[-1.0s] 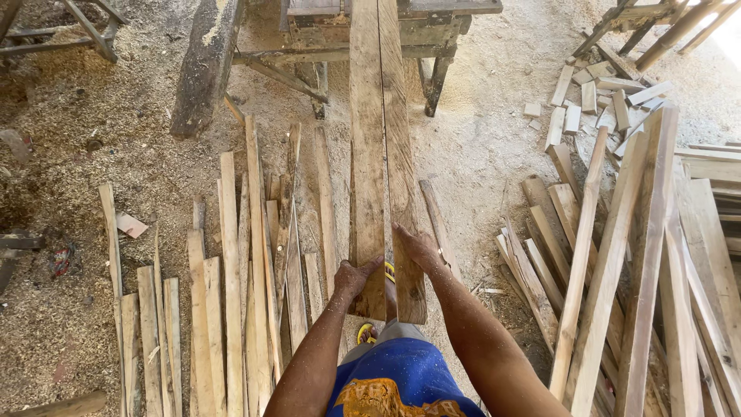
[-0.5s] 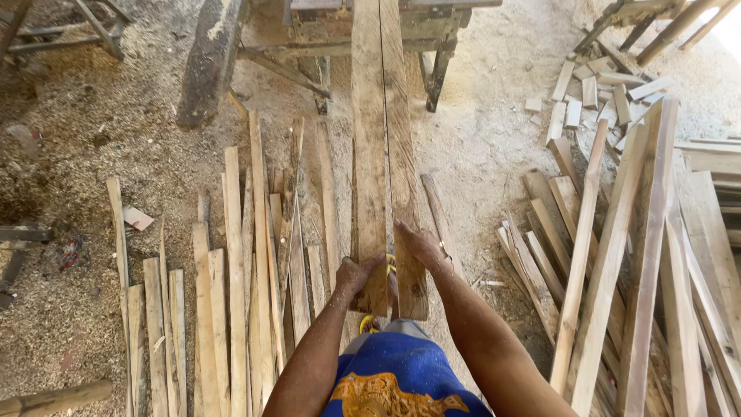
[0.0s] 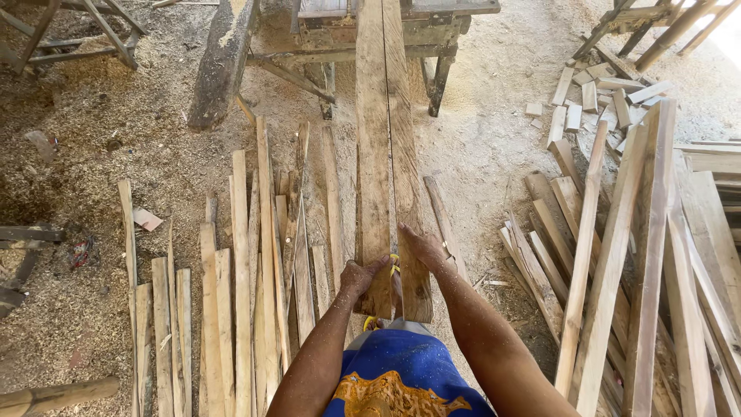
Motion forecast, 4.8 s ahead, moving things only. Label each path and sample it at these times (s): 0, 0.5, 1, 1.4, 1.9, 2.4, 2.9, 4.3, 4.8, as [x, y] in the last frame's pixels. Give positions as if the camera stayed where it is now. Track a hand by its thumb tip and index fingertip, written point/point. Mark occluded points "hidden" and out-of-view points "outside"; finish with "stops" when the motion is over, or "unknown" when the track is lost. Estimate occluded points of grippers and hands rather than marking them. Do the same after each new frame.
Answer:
wide sawn wooden plank: [374, 156] [371, 179] [375, 177] [376, 174] [378, 181] [377, 188] [377, 202] [379, 254] [368, 278]
narrower sawn wooden plank: [404, 156] [403, 182] [406, 178] [408, 173] [409, 179] [408, 186] [410, 199] [417, 249] [415, 280]
left hand: [394, 254]/[357, 266] [388, 269]/[355, 278] [392, 275]/[356, 283] [392, 275]/[359, 285] [392, 281]/[363, 293] [393, 287]/[362, 299] [396, 299]/[357, 306] [401, 362]/[357, 359] [380, 378]/[349, 382]
right hand: [395, 221]/[413, 249] [395, 226]/[412, 249] [393, 243]/[416, 267] [391, 254]/[425, 265] [395, 260]/[425, 273] [396, 268]/[423, 279] [396, 279]/[426, 288] [400, 335]/[444, 334] [402, 344]/[429, 349]

